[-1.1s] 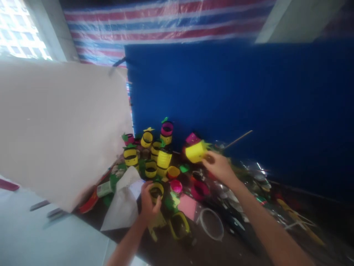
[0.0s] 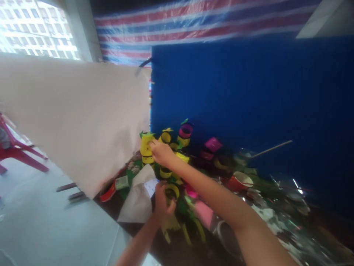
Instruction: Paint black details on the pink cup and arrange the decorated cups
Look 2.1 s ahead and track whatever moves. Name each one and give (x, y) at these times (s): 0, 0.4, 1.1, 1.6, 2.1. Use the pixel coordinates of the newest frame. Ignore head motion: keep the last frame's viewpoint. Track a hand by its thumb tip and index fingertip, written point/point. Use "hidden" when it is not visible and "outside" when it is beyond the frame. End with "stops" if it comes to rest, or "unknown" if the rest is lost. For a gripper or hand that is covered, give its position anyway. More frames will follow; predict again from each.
yellow cup with black details: (171, 194) (171, 193) (182, 193) (219, 138) (206, 169)
left hand: (172, 199)/(167, 185) (164, 192)/(161, 181) (163, 192)/(161, 182) (166, 193)/(162, 183) (167, 193)/(164, 183)
right hand: (154, 150)/(149, 147) (173, 178)/(168, 176) (191, 194)/(186, 193) (231, 143)/(226, 140) (212, 171)/(207, 168)

